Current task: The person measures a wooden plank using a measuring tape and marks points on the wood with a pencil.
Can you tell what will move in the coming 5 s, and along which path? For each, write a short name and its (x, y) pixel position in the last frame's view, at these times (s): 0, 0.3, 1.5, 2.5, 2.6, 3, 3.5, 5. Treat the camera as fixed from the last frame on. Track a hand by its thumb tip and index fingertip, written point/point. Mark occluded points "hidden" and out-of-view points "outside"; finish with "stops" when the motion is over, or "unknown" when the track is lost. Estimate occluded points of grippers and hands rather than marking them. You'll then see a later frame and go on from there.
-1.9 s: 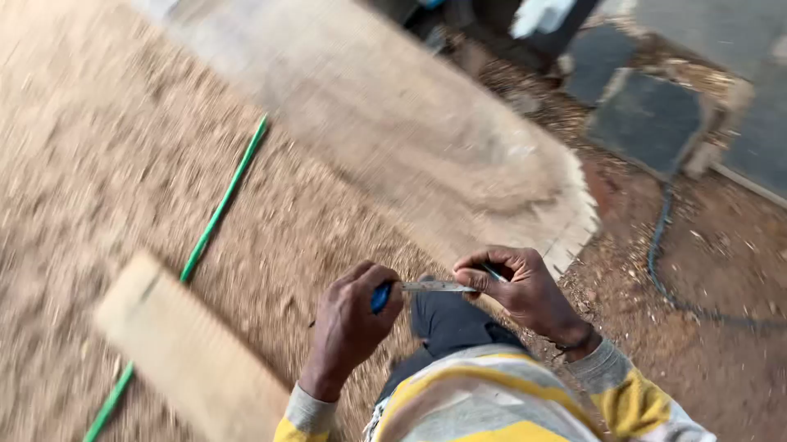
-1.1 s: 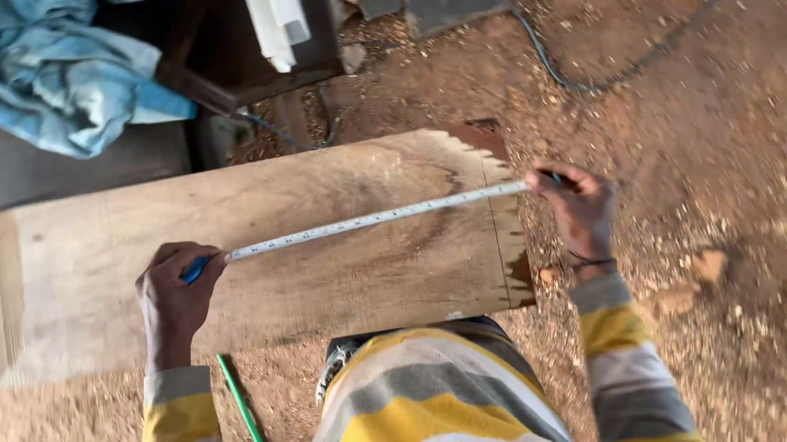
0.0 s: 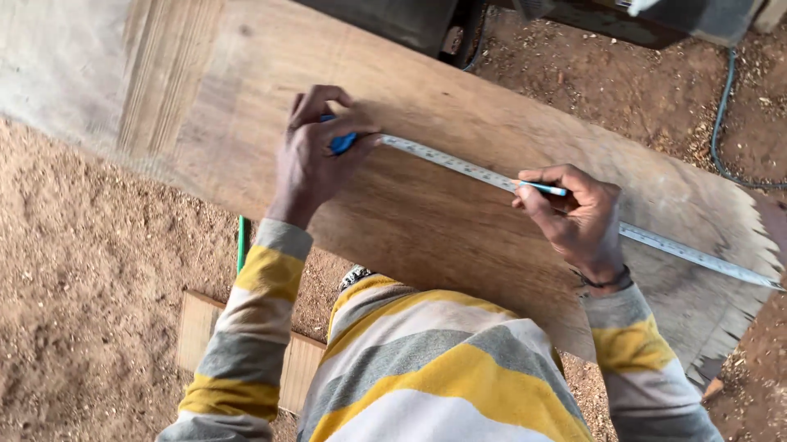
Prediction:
light blue pencil: (542, 188) (501, 180) (487, 183) (427, 159) (427, 162) (427, 161) (426, 161) (554, 207)
left hand: (376, 140)/(370, 124) (370, 139)/(365, 126) (366, 142)/(360, 131) (359, 148)/(357, 132) (360, 146)/(358, 130) (361, 142)/(355, 129) (361, 142)/(356, 129) (371, 135)/(364, 123)
right hand: (526, 187)/(525, 178) (488, 176)/(485, 173) (471, 180)/(472, 173) (408, 159)/(414, 151) (408, 160)/(413, 154) (407, 159)/(413, 154) (402, 158)/(413, 152) (531, 203)/(538, 199)

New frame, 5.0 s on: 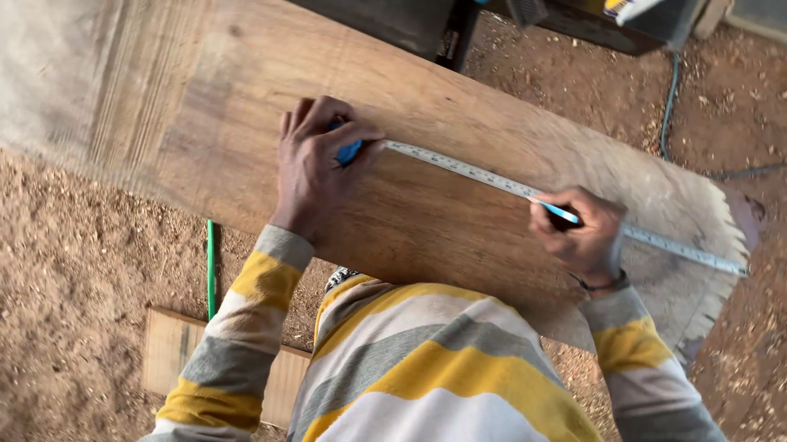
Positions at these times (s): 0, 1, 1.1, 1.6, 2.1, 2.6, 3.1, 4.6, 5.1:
light blue pencil: (557, 211) (458, 179) (460, 179) (502, 183) (541, 195) (548, 200) (533, 203) (606, 219) (610, 212)
right hand: (535, 208)/(541, 204) (450, 179)/(454, 175) (450, 178)/(456, 176) (492, 177)/(497, 178) (528, 188)/(531, 190) (538, 196)/(538, 194) (520, 197)/(525, 201) (595, 204)/(590, 205) (606, 204)/(599, 200)

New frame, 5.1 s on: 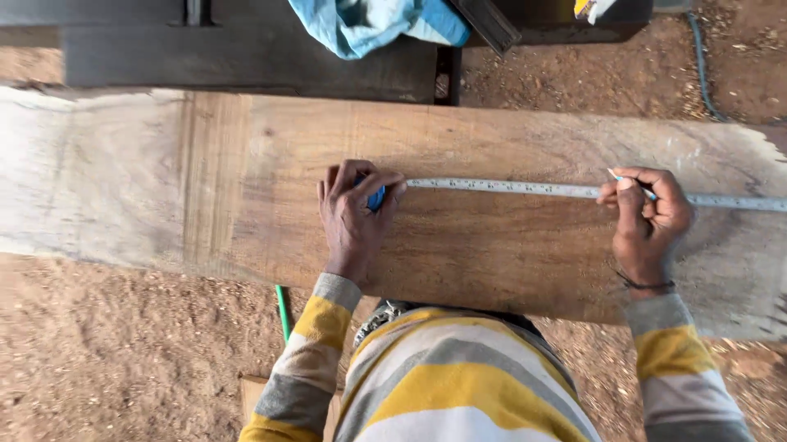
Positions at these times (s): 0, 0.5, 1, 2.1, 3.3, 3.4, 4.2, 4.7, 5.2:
blue tape measure: (375, 196) (375, 199) (120, 175) (18, 168) (24, 169) (24, 169) (27, 169) (23, 169) (32, 168)
light blue pencil: (635, 185) (640, 189) hidden (131, 165) (147, 167) (148, 167) (148, 170) (153, 167) (234, 158)
left hand: (404, 186)/(396, 176) (401, 192)/(396, 180) (158, 169)/(148, 158) (45, 160)/(35, 150) (47, 162)/(38, 151) (48, 162)/(39, 152) (50, 162)/(41, 153) (47, 162)/(39, 152) (65, 161)/(51, 152)
right hand: (628, 179)/(621, 177) (648, 187)/(637, 188) unknown

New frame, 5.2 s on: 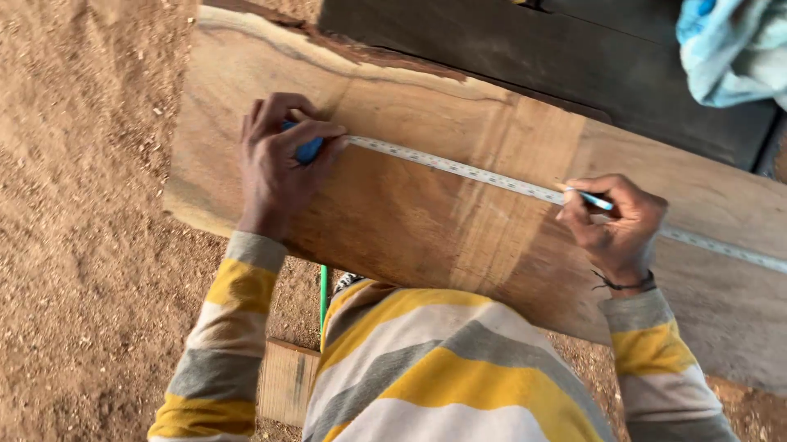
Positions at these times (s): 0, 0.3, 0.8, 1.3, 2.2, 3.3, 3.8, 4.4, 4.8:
light blue pencil: (590, 199) (578, 208) (490, 184) (526, 190) (578, 197) (554, 206) (549, 204) stops
right hand: (573, 190)/(574, 188) (555, 201)/(557, 201) (480, 183)/(481, 178) (509, 190)/(511, 185) (573, 187)/(572, 189) (527, 204)/(540, 204) stops

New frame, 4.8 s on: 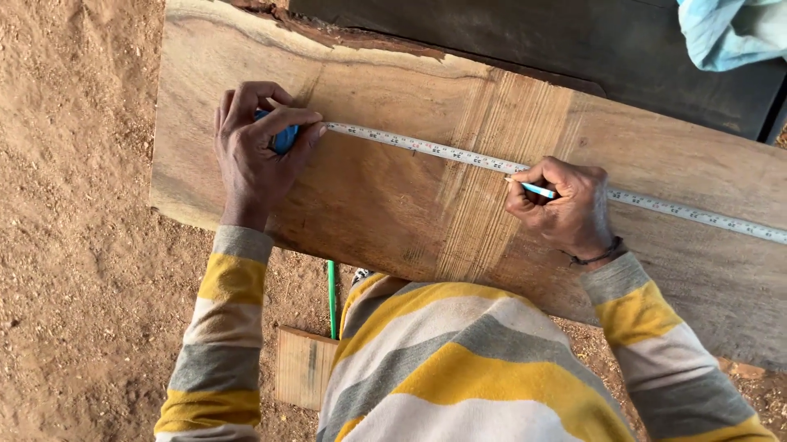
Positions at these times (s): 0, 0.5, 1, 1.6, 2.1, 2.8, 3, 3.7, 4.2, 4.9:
blue tape measure: (282, 135) (347, 146) (509, 205) (459, 179) (666, 213) (679, 209) (676, 208) (466, 147) (449, 141) (461, 146)
light blue pencil: (534, 189) (592, 193) (732, 233) outside outside outside outside outside outside (783, 228)
left hand: (323, 129)/(313, 116) (387, 146)/(381, 126) (542, 213)/(534, 200) (490, 184)/(484, 171) (686, 218)/(675, 214) (703, 217)/(688, 217) (698, 215)/(685, 217) (517, 170)/(517, 160) (507, 172)/(497, 164) (514, 175)/(492, 166)
right hand: (509, 186)/(521, 187) (576, 191)/(579, 178) outside outside outside/(780, 226) (766, 241)/(767, 232) (761, 240)/(762, 227) (749, 229)/(743, 224) (726, 213)/(718, 204) (734, 227)/(728, 220)

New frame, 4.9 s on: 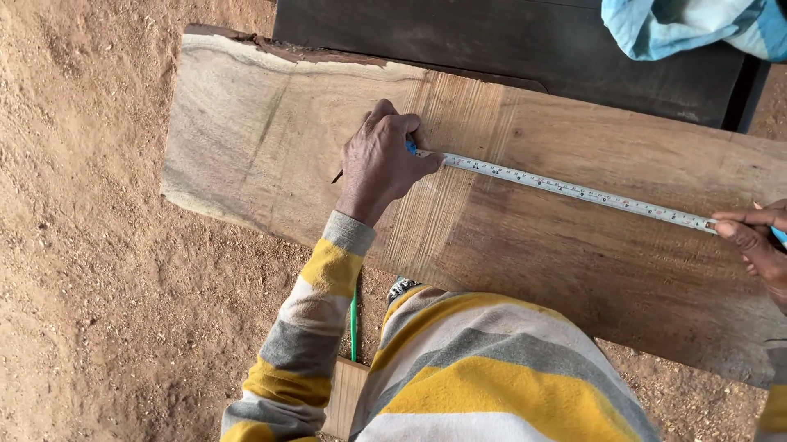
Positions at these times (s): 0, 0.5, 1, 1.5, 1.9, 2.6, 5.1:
blue tape measure: (412, 146) (415, 148) (414, 148) (413, 147) (411, 146) (414, 147) (215, 107)
light blue pencil: (776, 231) (780, 223) (785, 214) (779, 211) outside (763, 231) hidden
left hand: (440, 164)/(416, 154) (438, 164)/(419, 154) (440, 165)/(419, 154) (441, 165)/(419, 154) (438, 161)/(421, 148) (441, 164)/(421, 152) (253, 119)/(233, 103)
right hand: (719, 230)/(717, 225) (757, 224)/(738, 221) (786, 221)/(761, 195) (785, 215)/(773, 201) outside/(772, 210) (729, 223)/(740, 223) unknown

